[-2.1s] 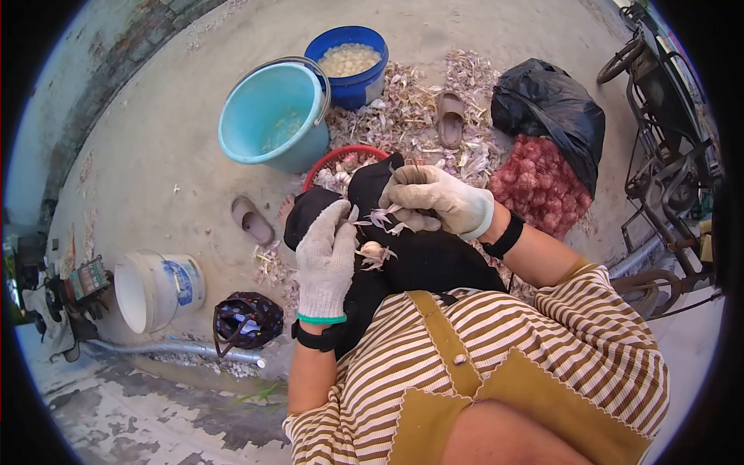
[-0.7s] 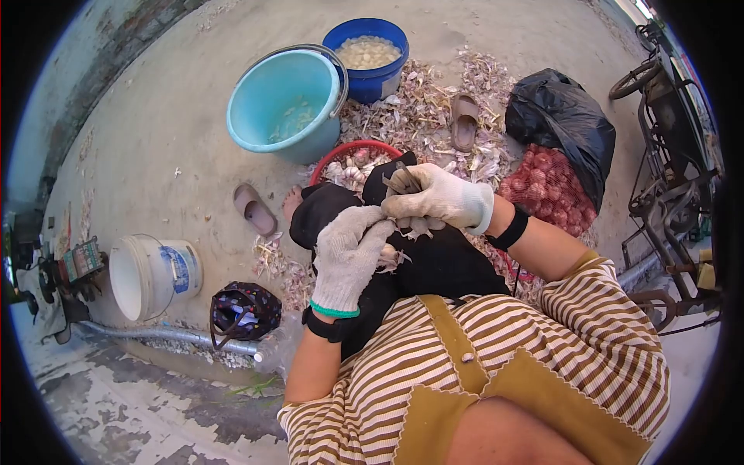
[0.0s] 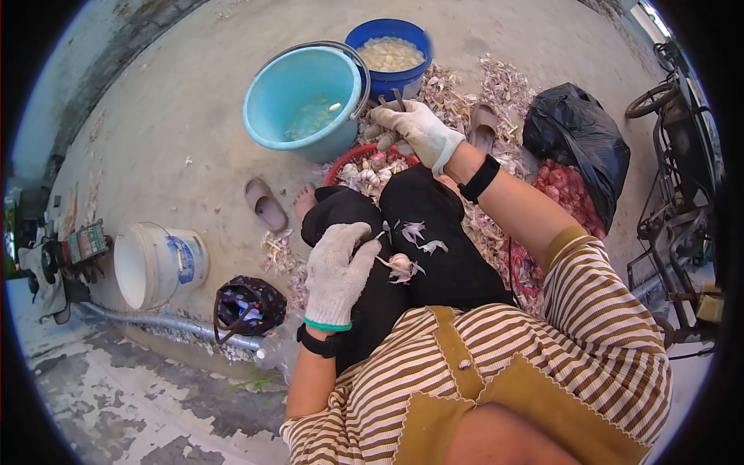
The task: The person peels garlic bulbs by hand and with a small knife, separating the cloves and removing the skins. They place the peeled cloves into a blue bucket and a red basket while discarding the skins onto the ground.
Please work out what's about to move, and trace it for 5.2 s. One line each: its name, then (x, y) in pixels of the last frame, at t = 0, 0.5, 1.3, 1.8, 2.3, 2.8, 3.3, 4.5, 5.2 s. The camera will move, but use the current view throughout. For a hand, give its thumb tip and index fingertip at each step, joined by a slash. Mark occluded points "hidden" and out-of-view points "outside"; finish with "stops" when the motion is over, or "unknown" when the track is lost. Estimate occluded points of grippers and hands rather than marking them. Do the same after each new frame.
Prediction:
small metal peeling knife: (395, 102) (489, 167) (444, 241) (444, 237) (454, 229) (471, 231) (521, 178) (444, 255) (453, 257)
partial garlic bulb: (400, 264) (410, 269) (420, 249) (418, 265) (417, 260) (390, 262) (401, 258) (413, 249) (408, 269)
left hand: (376, 247)/(366, 229) (405, 268)/(401, 260) (432, 265)/(416, 233) (404, 254)/(416, 244) (398, 253)/(417, 227) (385, 255)/(401, 240) (383, 255)/(405, 227) (423, 256)/(425, 233) (435, 285)/(424, 245)
right hand: (374, 112)/(372, 118) (468, 172)/(459, 180) (424, 250)/(424, 244) (421, 248)/(418, 256) (439, 238)/(429, 265) (461, 220)/(437, 234) (504, 187)/(504, 182) (449, 260)/(447, 261) (472, 265)/(465, 268)

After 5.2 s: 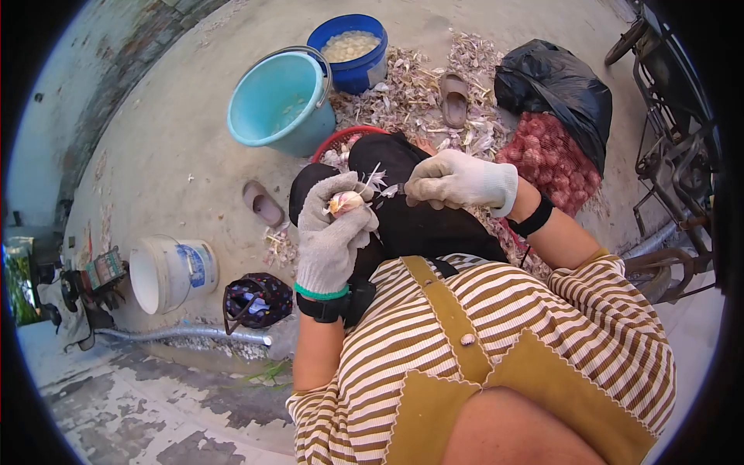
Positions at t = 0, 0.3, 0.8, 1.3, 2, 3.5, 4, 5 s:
small metal peeling knife: (393, 191) (403, 186) (401, 190) (415, 195) (398, 193) (408, 163) (393, 206) (373, 188)
partial garlic bulb: (345, 203) (365, 191) (383, 200) (368, 202) (371, 199) hidden hidden hidden
garlic clove: hidden hidden hidden hidden hidden (358, 195) (377, 216) (382, 214)
left hand: (364, 209)/(351, 176) (377, 206)/(368, 172) (379, 204)/(384, 173) (378, 215)/(376, 177) (386, 202)/(388, 186) (354, 191)/(361, 190) (376, 212)/(374, 214) (387, 219)/(384, 217)
right hand: (412, 193)/(412, 202) (409, 195)/(424, 193) (408, 205)/(432, 195) (425, 205)/(437, 199) (394, 209)/(377, 188) (390, 165)/(397, 175) (410, 211)/(393, 187) (390, 194)/(382, 186)

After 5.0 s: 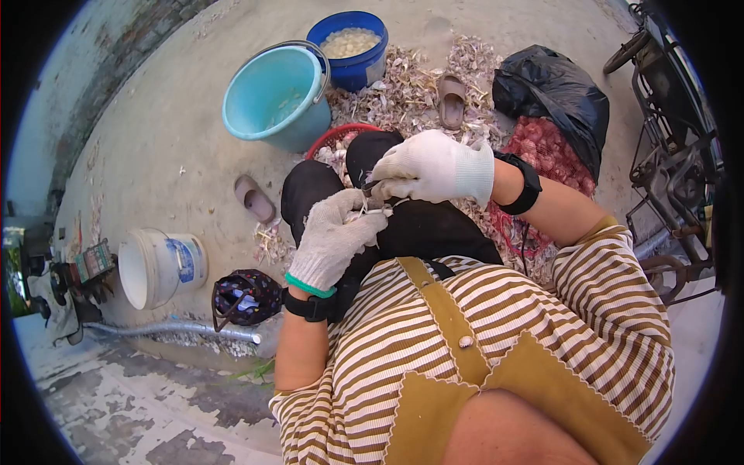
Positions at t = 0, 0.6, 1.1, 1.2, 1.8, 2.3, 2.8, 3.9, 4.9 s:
small metal peeling knife: (372, 186) (394, 168) (395, 165) (395, 166) (410, 159) (401, 158) (320, 62) (365, 157) (384, 171)
partial garlic bulb: hidden hidden hidden hidden hidden (360, 200) (321, 200) (352, 190) (356, 215)
garlic clove: (381, 213) (374, 196) (373, 184) (372, 184) (362, 182) (378, 174) (292, 82) hidden hidden
left hand: (386, 218)/(382, 217) (365, 199)/(368, 182) (368, 197)/(363, 176) (368, 197)/(362, 177) (355, 194)/(359, 186) (356, 204)/(363, 200) (307, 177)/(320, 175) (363, 197)/(347, 169) (328, 183)/(340, 173)
right hand: (390, 193)/(381, 185) (377, 180)/(383, 206) (376, 183)/(378, 193) (378, 184)/(376, 195) (384, 171)/(378, 167) (383, 162)/(378, 180) (309, 72)/(307, 85) (344, 167)/(358, 183) (356, 187)/(365, 199)

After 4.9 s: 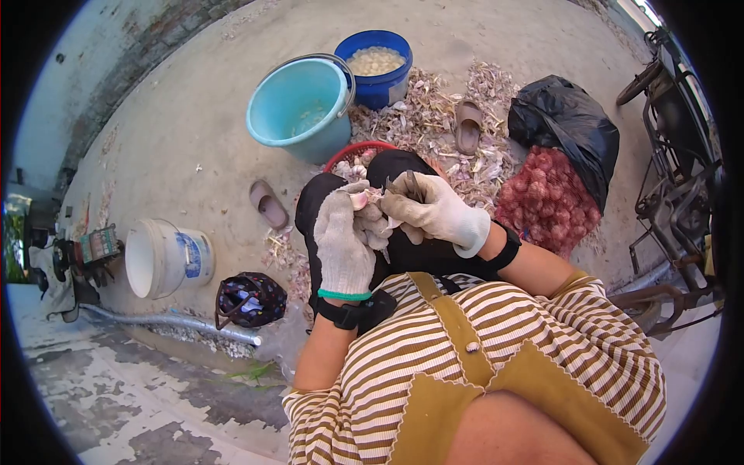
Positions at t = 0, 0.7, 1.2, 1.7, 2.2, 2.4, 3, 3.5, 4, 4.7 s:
small metal peeling knife: (407, 188) (403, 200) (401, 211) (403, 215) (408, 242) (413, 252) (407, 218) (411, 225) (395, 205) (411, 222)
partial garlic bulb: (377, 227) (387, 245) (386, 245) (387, 245) hidden hidden hidden hidden hidden hidden
garlic clove: (359, 200) (381, 204) (389, 214) (390, 218) (394, 249) (397, 255) (397, 222) (403, 229) stops
left hand: (354, 194)/(366, 187) (367, 197)/(377, 191) (378, 211)/(383, 201) (377, 214)/(383, 204) (386, 233)/(398, 229) (388, 236)/(405, 235) (384, 215)/(388, 203) (392, 225)/(398, 213) (382, 207)/(375, 193) (395, 221)/(405, 216)
right hand: (381, 201)/(386, 212) (409, 211)/(409, 206) (407, 228)/(409, 210) (413, 231)/(417, 214) (421, 252)/(421, 245) (422, 257)/(421, 259) (417, 236)/(414, 212) (424, 237)/(424, 225) (408, 215)/(415, 207) (422, 230)/(427, 226)

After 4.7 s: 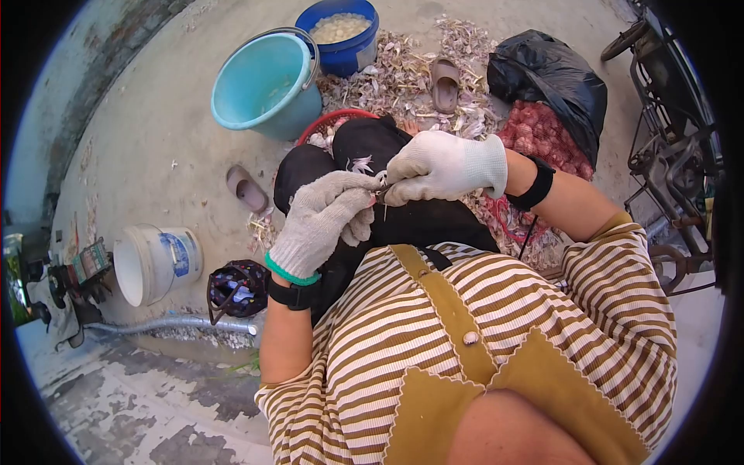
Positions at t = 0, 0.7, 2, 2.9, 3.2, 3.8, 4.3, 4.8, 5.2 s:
small metal peeling knife: (382, 192) (369, 164) (375, 168) (393, 139) (391, 129) (387, 170) (394, 186) (399, 186) (387, 179)
garlic clove: (372, 199) hidden (357, 155) (377, 166) (378, 161) (373, 175) (382, 194) (383, 196) (371, 182)
left hand: (363, 193)/(375, 186) (347, 157)/(341, 150) (356, 155)/(367, 150) (378, 168)/(375, 148) (384, 174)/(375, 147) (369, 184)/(372, 149) (379, 213)/(387, 174) (385, 200)/(392, 177) (380, 188)/(379, 165)
right hand: (396, 200)/(402, 195) (377, 170)/(391, 163) (394, 182)/(402, 169) (395, 144)/(387, 157) (387, 146)/(377, 165) (403, 173)/(400, 173) (407, 190)/(408, 195) (408, 187)/(417, 201) (398, 176)/(395, 188)

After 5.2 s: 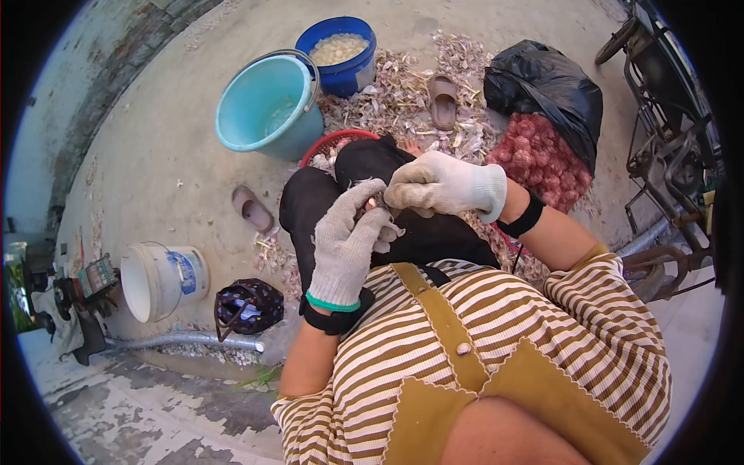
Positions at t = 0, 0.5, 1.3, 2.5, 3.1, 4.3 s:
small metal peeling knife: (386, 201) (398, 181) (383, 196) (395, 215) (393, 183) (392, 164)
partial garlic bulb: hidden (374, 219) (385, 220) (377, 230) hidden (378, 203)
garlic clove: (371, 205) (357, 197) (377, 200) (349, 198) (382, 191) hidden
left hand: (379, 210)/(378, 188) (358, 197)/(363, 177) (374, 213)/(377, 182) (357, 206)/(358, 181) (387, 210)/(372, 185) (372, 214)/(383, 213)
right hand: (396, 198)/(394, 209) (412, 189)/(414, 184) (390, 200)/(410, 205) (408, 216)/(423, 211) (381, 198)/(385, 198) (375, 179)/(376, 194)

